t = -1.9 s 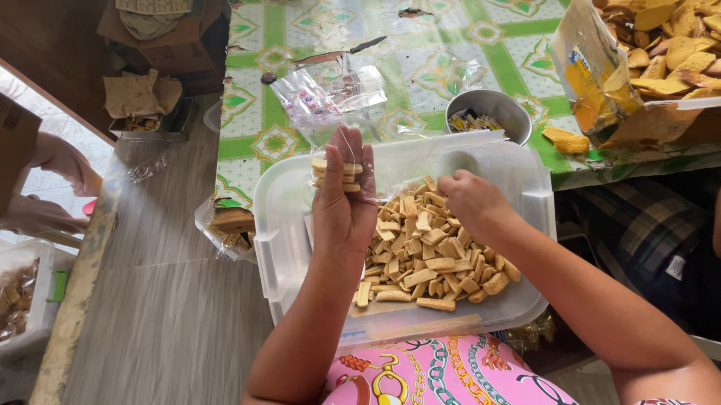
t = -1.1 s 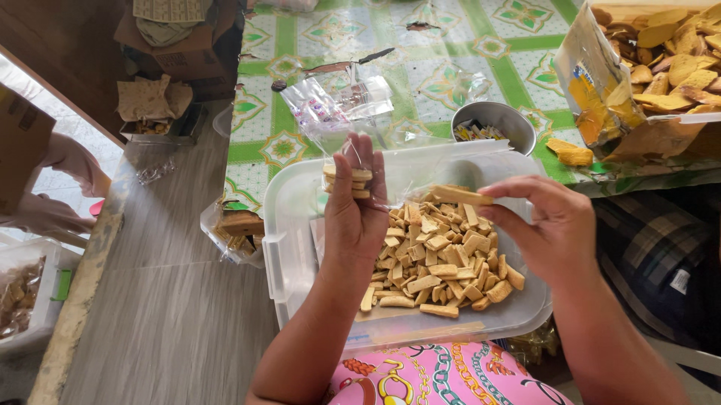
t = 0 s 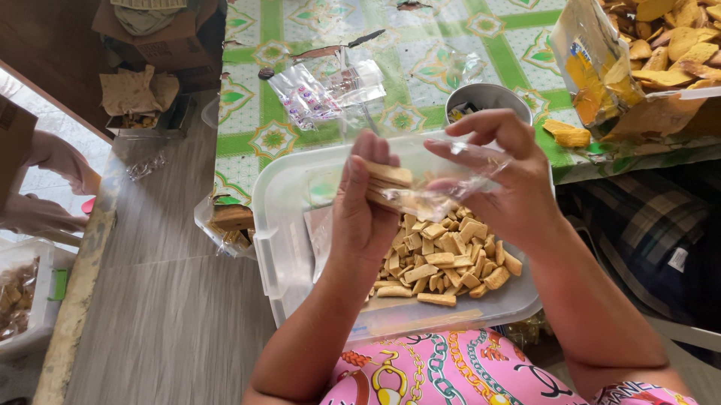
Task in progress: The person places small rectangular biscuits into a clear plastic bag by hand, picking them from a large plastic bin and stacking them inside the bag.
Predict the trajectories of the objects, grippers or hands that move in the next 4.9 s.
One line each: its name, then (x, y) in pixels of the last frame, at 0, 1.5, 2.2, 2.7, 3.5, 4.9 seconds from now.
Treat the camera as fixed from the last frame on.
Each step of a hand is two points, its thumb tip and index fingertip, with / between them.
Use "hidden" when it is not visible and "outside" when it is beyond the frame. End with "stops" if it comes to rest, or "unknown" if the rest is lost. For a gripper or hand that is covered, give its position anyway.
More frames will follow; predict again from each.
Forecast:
clear plastic bag of stacked biscuits: (415, 189) (376, 165) (368, 164) (372, 165) (370, 165) (425, 190)
rectangular biscuit: (389, 174) (351, 154) (344, 153) (347, 154) (345, 153) hidden
left hand: (350, 161)/(360, 134) (315, 147)/(331, 125) (305, 149)/(320, 125) (309, 147)/(325, 123) (306, 147)/(322, 123) (361, 168)/(375, 145)
right hand: (431, 190)/(436, 145) (450, 196)/(448, 185) (415, 202)/(406, 188) (415, 201)/(402, 190) (415, 219)/(409, 220) (431, 177)/(446, 168)

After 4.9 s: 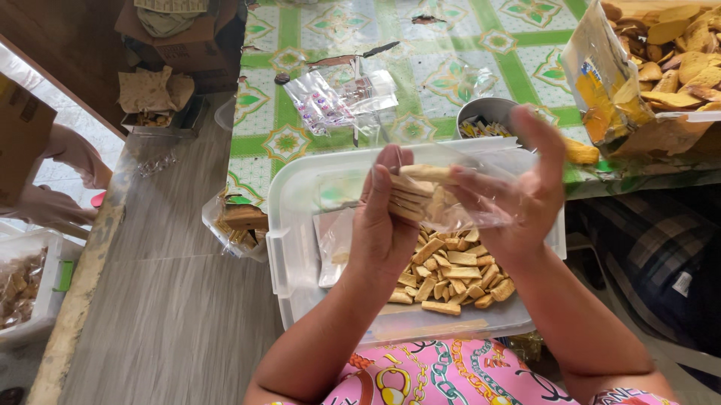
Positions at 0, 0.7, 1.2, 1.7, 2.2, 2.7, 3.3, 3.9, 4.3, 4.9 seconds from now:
clear plastic bag of stacked biscuits: (437, 196) (478, 200) (451, 209) (435, 190) (431, 189) (449, 210) (475, 244) (451, 211) (426, 181) (425, 182)
rectangular biscuit: (428, 173) (461, 170) (422, 193) (402, 181) (396, 180) (416, 195) (451, 214) (424, 189) (390, 170) (388, 167)
rectangular biscuit: hidden hidden hidden hidden (504, 216) (544, 200) (455, 228) (427, 202) (400, 181) (399, 177)
left hand: (375, 172)/(389, 151) (413, 200)/(422, 152) (438, 209)/(441, 176) (418, 194)/(417, 160) (413, 193)/(411, 157) (428, 209)/(433, 175) (461, 244)/(472, 200) (444, 215)/(449, 182) (417, 188)/(414, 152) (416, 188)/(412, 154)
right hand: (445, 184)/(460, 175) (481, 178)/(494, 179) (473, 199)/(495, 190) (456, 245)/(449, 236) (528, 224)/(521, 201) (563, 207)/(577, 197) (477, 235)/(493, 223) (490, 204)/(521, 186) (445, 208)/(428, 198) (470, 239)/(472, 242)

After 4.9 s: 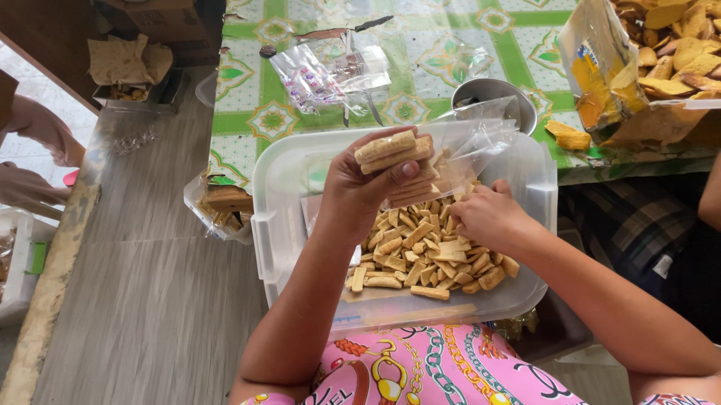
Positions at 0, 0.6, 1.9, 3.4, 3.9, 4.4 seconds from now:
clear plastic bag of stacked biscuits: (422, 163) (423, 166) (459, 198) (413, 162) (408, 164) (432, 183)
rectangular biscuit: (384, 146) (384, 148) (430, 171) (384, 137) (378, 137) (412, 155)
rectangular biscuit: (395, 158) (394, 160) (436, 188) (392, 150) (386, 150) (415, 168)
rectangular biscuit: hidden hidden (450, 200) (395, 163) (389, 161) (413, 177)
left hand: (413, 169)/(409, 133) (411, 169)/(409, 134) (443, 213)/(447, 166) (404, 166)/(401, 141) (398, 162)/(397, 140) (422, 184)/(422, 163)
right hand: (464, 222)/(466, 225) (448, 229)/(449, 218) (476, 201)/(487, 188) (401, 150)/(388, 142) (445, 193)/(441, 187) (483, 223)/(466, 206)

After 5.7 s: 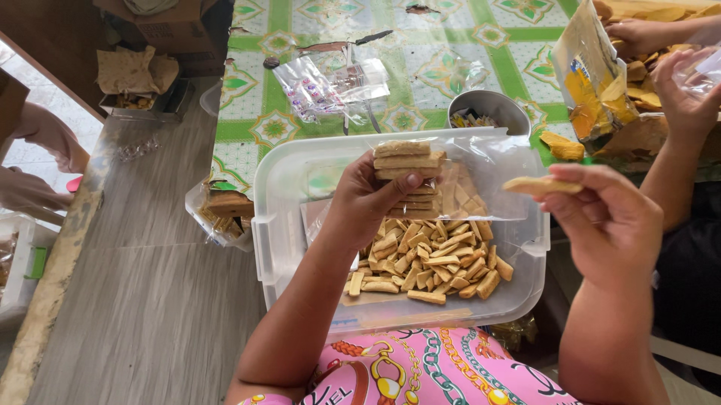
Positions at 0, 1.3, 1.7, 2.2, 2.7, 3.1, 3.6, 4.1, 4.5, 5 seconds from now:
clear plastic bag of stacked biscuits: (434, 178) (446, 193) (436, 187) (441, 189) (423, 193) (421, 209) (386, 247) (380, 242) stops
rectangular biscuit: (402, 149) (425, 162) (418, 159) (425, 162) (402, 172) (397, 188) hidden hidden hidden hidden
rectangular biscuit: (407, 162) (430, 175) (422, 172) (428, 175) (406, 182) (400, 199) hidden hidden hidden hidden
rectangular biscuit: (407, 173) (428, 187) (421, 183) (427, 186) (407, 192) (401, 207) hidden hidden hidden hidden
rectangular biscuit: (542, 186) (453, 199) (426, 194) (428, 196) (409, 201) hidden hidden hidden hidden hidden
small yellow paper label: hidden hidden hidden hidden hidden hidden (561, 133) (508, 130) stops
left hand: (414, 178)/(418, 159) (437, 212)/(432, 168) (436, 209)/(426, 165) (437, 208)/(429, 166) (413, 207)/(408, 173) (399, 216)/(398, 198) (365, 253)/(363, 238) (358, 251)/(354, 235) stops
right hand: (548, 193)/(557, 171) (477, 206)/(489, 199) (466, 205)/(461, 196) (461, 206)/(461, 191) (461, 246)/(447, 195) (469, 208)/(470, 203) (571, 141)/(573, 136) (512, 127)/(509, 121) (495, 135)/(493, 132) (491, 139)/(481, 134)

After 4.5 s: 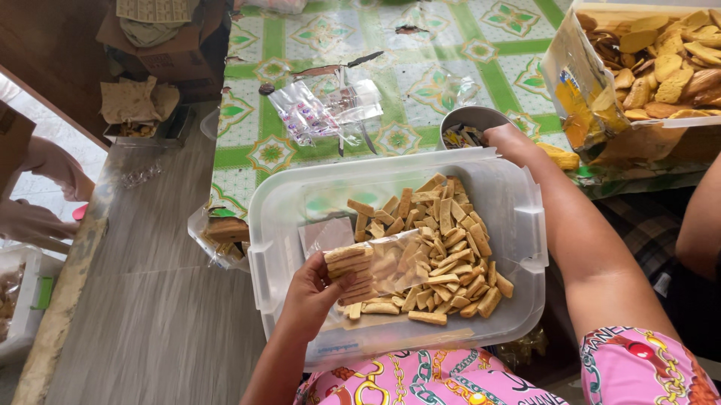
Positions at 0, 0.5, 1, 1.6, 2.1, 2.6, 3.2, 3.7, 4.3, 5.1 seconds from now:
clear plastic bag of stacked biscuits: (372, 268) (371, 268) (368, 263) (374, 227) (407, 228) (607, 237) hidden hidden hidden hidden
small yellow paper label: (497, 143) (497, 140) (497, 137) (486, 167) (409, 239) hidden hidden hidden hidden hidden
empty clear plastic bag: hidden hidden hidden hidden hidden (329, 253) (332, 256) (423, 280) (431, 225) (376, 219)
left hand: (353, 276)/(349, 261) (352, 276)/(349, 262) (347, 272)/(344, 257) (352, 239)/(345, 217) (393, 247)/(381, 216) (341, 302)/(337, 287) (338, 290)/(341, 284) (421, 289)/(420, 273) (400, 247)/(394, 223) (364, 243)/(370, 236)
right hand: (487, 149)/(485, 146) (483, 153)/(473, 149) (501, 135)/(507, 130) (503, 170)/(503, 168) (426, 241)/(424, 234) (618, 228)/(615, 233) (530, 292)/(548, 287) (426, 297)/(421, 238) (466, 218)/(468, 206) (404, 218)/(404, 200)

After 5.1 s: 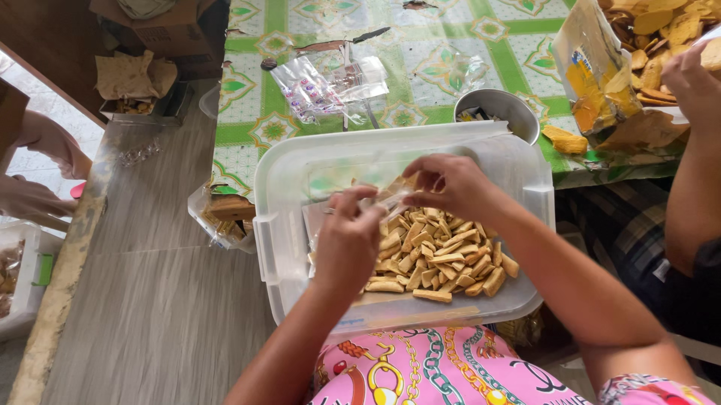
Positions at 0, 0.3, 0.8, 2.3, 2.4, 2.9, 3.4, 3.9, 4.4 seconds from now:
empty clear plastic bag: (385, 198) (347, 204) (343, 208) (344, 206) (344, 205) (341, 201) (365, 201) (380, 212) (383, 195)
small stack of biscuits: hidden hidden hidden (403, 205) (408, 215) (407, 204) (403, 205) (406, 200) (416, 193)
left hand: (373, 222)/(380, 215) (331, 214)/(330, 193) (327, 216)/(328, 196) (328, 214)/(330, 195) (328, 214)/(330, 195) (330, 214)/(322, 191) (376, 223)/(356, 187) (396, 222)/(379, 196) (397, 215)/(382, 204)
right hand: (414, 198)/(414, 180) (415, 202)/(415, 199) (434, 213)/(435, 202) (417, 213)/(411, 204) (418, 221)/(411, 211) (417, 216)/(402, 191) (415, 216)/(402, 192) (401, 215)/(402, 185) (408, 208)/(415, 177)

